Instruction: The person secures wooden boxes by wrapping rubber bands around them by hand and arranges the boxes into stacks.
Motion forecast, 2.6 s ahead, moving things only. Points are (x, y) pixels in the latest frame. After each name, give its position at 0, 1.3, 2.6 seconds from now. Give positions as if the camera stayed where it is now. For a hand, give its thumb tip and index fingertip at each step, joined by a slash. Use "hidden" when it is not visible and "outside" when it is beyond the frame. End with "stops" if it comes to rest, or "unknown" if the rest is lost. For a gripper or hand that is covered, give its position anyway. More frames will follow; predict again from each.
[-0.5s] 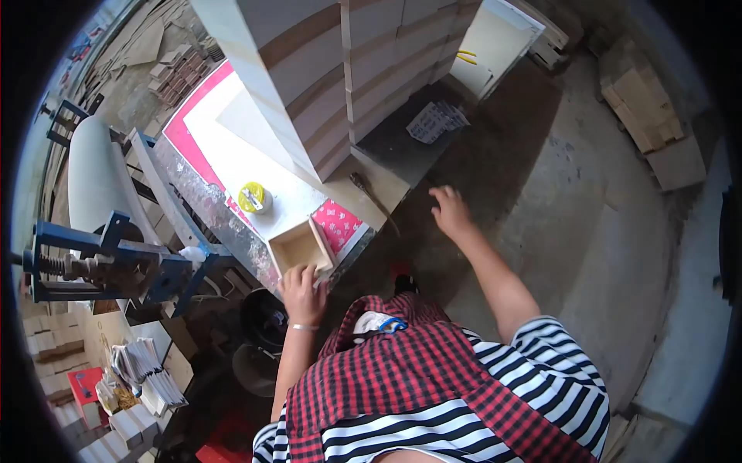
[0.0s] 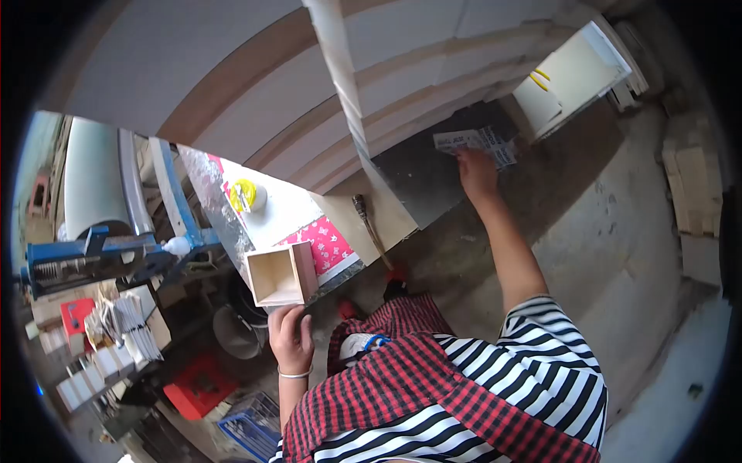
reddish-brown sandpaper sheet with printed back: (457, 141) (232, 450) (212, 450)
left hand: (305, 318)/(301, 309) (241, 422)/(238, 409) (232, 426)/(227, 424)
right hand: (461, 160)/(456, 150) (241, 412)/(238, 406) (217, 431)/(218, 428)

